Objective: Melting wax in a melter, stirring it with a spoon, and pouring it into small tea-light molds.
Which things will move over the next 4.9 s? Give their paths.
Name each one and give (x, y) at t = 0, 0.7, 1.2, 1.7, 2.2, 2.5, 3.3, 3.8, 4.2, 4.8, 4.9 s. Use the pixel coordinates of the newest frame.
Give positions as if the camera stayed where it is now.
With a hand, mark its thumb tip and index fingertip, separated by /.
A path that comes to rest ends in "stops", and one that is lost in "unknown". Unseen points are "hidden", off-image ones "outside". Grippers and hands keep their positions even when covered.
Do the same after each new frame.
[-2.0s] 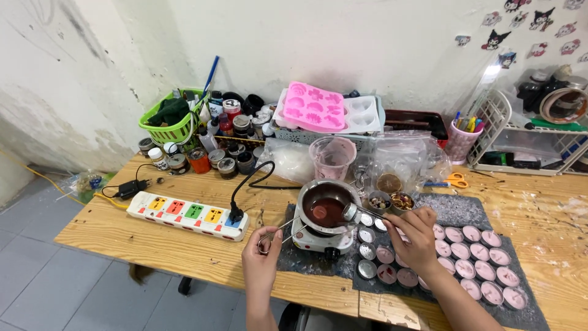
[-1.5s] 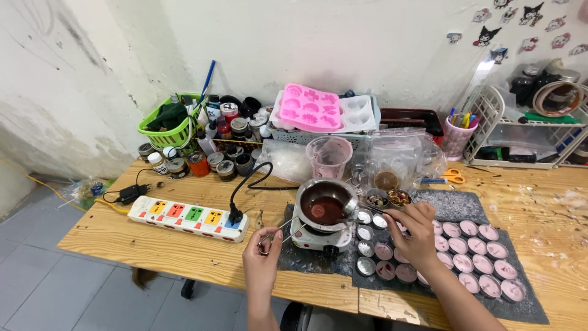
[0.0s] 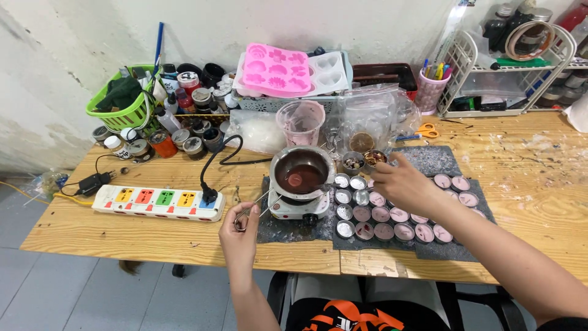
metal tweezers: (377, 185) (385, 195) (389, 204) (390, 209) (387, 176) (336, 167) (394, 194) (390, 201) (386, 208) (379, 222) (379, 222)
metal spoon: (325, 188) (325, 188) (325, 188) (325, 188) (325, 188) (325, 188) (325, 188) (325, 188) (311, 181) (317, 181) (316, 188)
aluminium tea-light cup with pink wax: (361, 213) (361, 213) (361, 213) (362, 215) (354, 179) (316, 174) (306, 176) (306, 176) (306, 176) (304, 182) (305, 182)
right hand: (385, 190)/(381, 189) (389, 201)/(393, 196) (398, 208)/(402, 202) (398, 211)/(399, 208) (401, 177)/(403, 174) (346, 168)/(350, 166) (393, 199)/(403, 201) (345, 203)/(352, 184) (317, 177)/(313, 173) (338, 159)/(332, 167) (336, 165)/(331, 173)

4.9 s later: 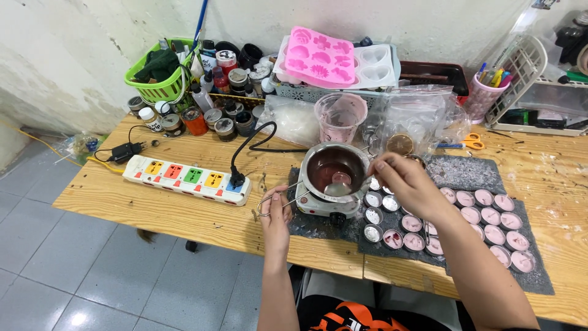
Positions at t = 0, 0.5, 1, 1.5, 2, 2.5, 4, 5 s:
metal spoon: (351, 186) (356, 180) (360, 158) (350, 172) (350, 178) (357, 162) (339, 169) (347, 163)
right hand: (379, 165)/(371, 172) (383, 167)/(370, 169) (385, 170)/(378, 162) (370, 185)/(362, 177) (374, 184)/(365, 176) (382, 178)/(373, 169) (358, 173)/(354, 167) (367, 170)/(362, 166)

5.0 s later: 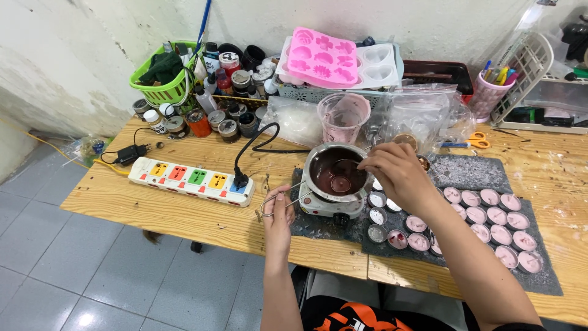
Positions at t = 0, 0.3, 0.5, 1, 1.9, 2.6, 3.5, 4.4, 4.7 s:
metal tweezers: (432, 239) (432, 239) (432, 239) (432, 239) (432, 239) (440, 181) (334, 171) (377, 154) (430, 152)
metal spoon: (349, 163) (346, 165) (350, 162) (352, 165) (362, 190) stops
aluminium tea-light cup with pink wax: (341, 184) (335, 185) (337, 187) (337, 186) (328, 189) stops
right hand: (368, 170)/(364, 165) (367, 170)/(361, 165) (369, 173)/(363, 167) (367, 179)/(364, 173) (415, 184)/(417, 177) (434, 194)/(439, 199) (342, 171)/(349, 166) (386, 159)/(389, 156) (429, 157)/(431, 150)

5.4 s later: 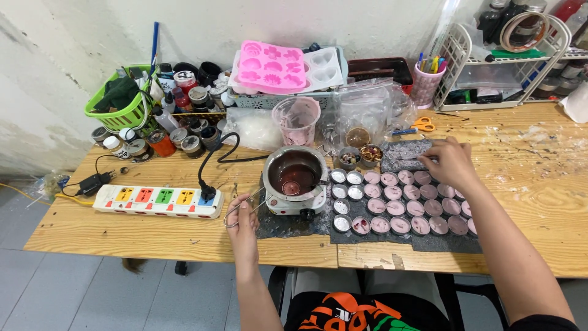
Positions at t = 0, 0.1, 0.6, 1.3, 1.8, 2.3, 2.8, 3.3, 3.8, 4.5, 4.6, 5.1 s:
metal tweezers: (418, 157) (421, 157) (419, 157) (365, 163) (306, 173) (300, 170) (312, 171) (300, 164) (318, 167) (340, 169) stops
aluminium tea-light cup with pink wax: (291, 188) (291, 188) (291, 188) (291, 188) (291, 188) (290, 178) (302, 182) (296, 174) (304, 176) (318, 173) stops
right hand: (420, 161)/(425, 159) (420, 161)/(427, 160) (420, 164)/(428, 161) (374, 177)/(376, 169) (317, 172)/(316, 165) (311, 167)/(311, 163) (323, 169)/(322, 164) (307, 164)/(311, 159) (331, 172)/(331, 166) (353, 173)/(353, 168) stops

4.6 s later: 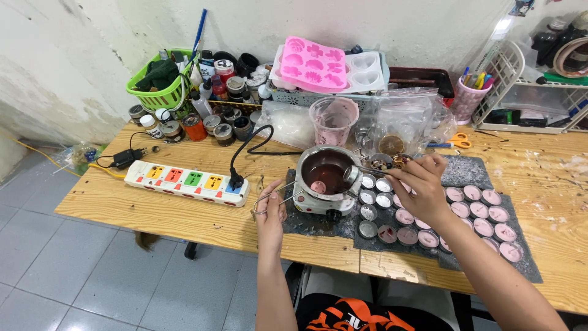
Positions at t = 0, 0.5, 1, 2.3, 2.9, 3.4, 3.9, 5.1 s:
metal spoon: (351, 194) (351, 194) (351, 194) (351, 194) (351, 194) (341, 161) (344, 166) (334, 170)
aluminium tea-light cup with pink wax: (351, 175) (352, 172) (360, 169) (388, 214) stops
left hand: (275, 192)/(281, 181) (275, 192)/(281, 181) (276, 193)/(281, 181) (274, 194)/(260, 184) (300, 200)/(285, 189) (297, 202)/(283, 191) (289, 199)/(280, 181) (289, 200)/(284, 181)
right hand: (388, 177)/(389, 171) (389, 176)/(390, 172) (400, 174)/(402, 170) (422, 205)/(423, 199) (404, 204)/(411, 188) (356, 157)/(352, 152) (363, 171)/(357, 166) (355, 170)/(350, 165)

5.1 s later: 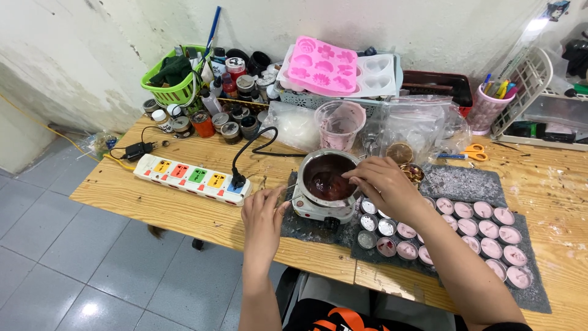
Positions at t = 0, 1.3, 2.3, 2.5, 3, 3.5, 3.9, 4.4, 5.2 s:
metal spoon: (334, 178) (337, 170) (341, 165) (346, 165) (340, 168) (336, 172) (345, 171) (339, 169) (344, 167)
right hand: (354, 181)/(349, 175) (358, 175)/(354, 170) (359, 175)/(356, 170) (363, 171)/(361, 165) (356, 176)/(353, 172) (353, 185)/(347, 179) (358, 169)/(356, 167) (357, 174)/(355, 171) (357, 178)/(355, 172)

